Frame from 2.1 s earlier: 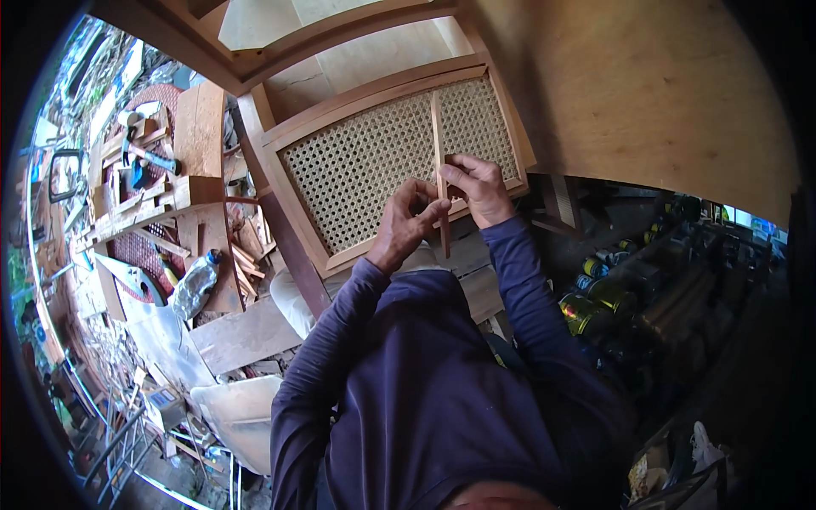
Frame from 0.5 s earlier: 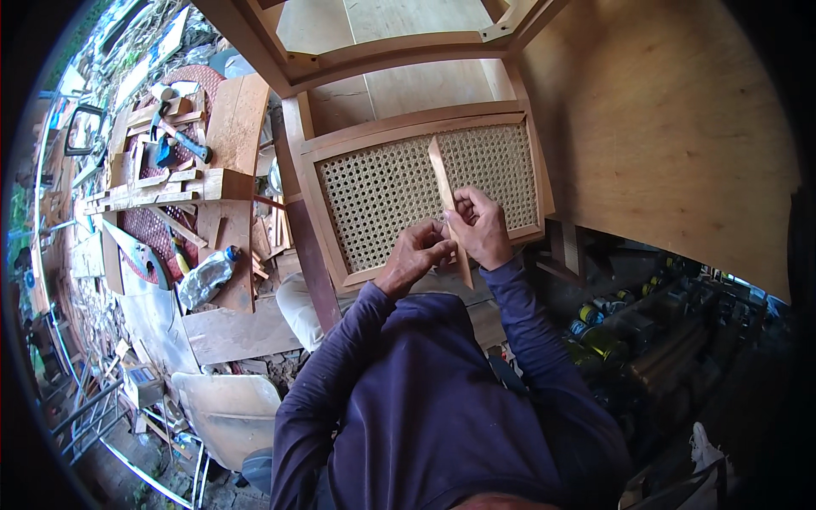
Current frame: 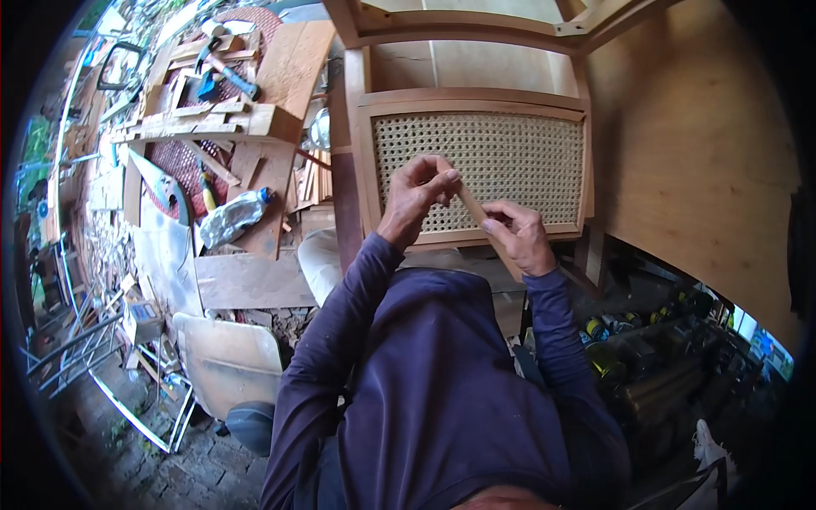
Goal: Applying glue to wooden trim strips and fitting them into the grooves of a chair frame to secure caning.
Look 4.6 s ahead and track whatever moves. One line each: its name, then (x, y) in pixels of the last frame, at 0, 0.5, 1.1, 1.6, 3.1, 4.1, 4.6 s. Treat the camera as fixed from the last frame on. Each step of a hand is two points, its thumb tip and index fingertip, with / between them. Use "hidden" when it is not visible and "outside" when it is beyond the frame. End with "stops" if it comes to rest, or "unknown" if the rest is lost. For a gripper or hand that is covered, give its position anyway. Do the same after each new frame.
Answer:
thin wooden trim strip: (477, 213) (524, 200) (513, 209) hidden (567, 175) (570, 165) (575, 170)
left hand: (453, 172)/(453, 173) (496, 261)/(515, 245) (452, 270)/(466, 258) (452, 303)/(460, 295) (570, 194)/(559, 179) (581, 179)/(575, 153) (580, 173)/(573, 152)
right hand: (487, 223)/(482, 209) (562, 184)/(532, 173) (514, 228)/(511, 218) (474, 301)/(472, 292) (585, 159)/(588, 156) (576, 195)/(579, 190) (583, 195)/(584, 191)

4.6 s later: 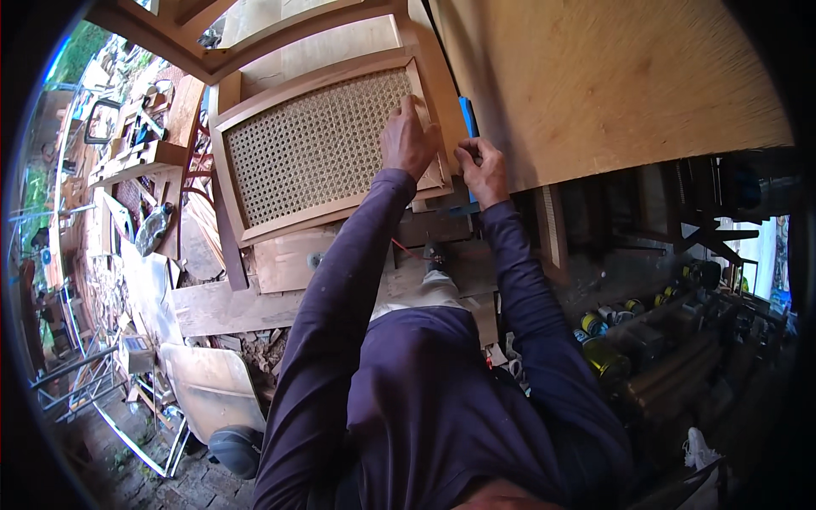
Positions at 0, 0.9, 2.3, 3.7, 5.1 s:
left hand: (434, 125)/(417, 105) (426, 122)/(423, 124) (373, 109)/(378, 77) (396, 195)/(404, 182) (402, 201)/(404, 190)
right hand: (455, 150)/(460, 146) (429, 143)/(430, 134) (427, 138)/(425, 108) (429, 128)/(428, 101) (430, 138)/(430, 108)

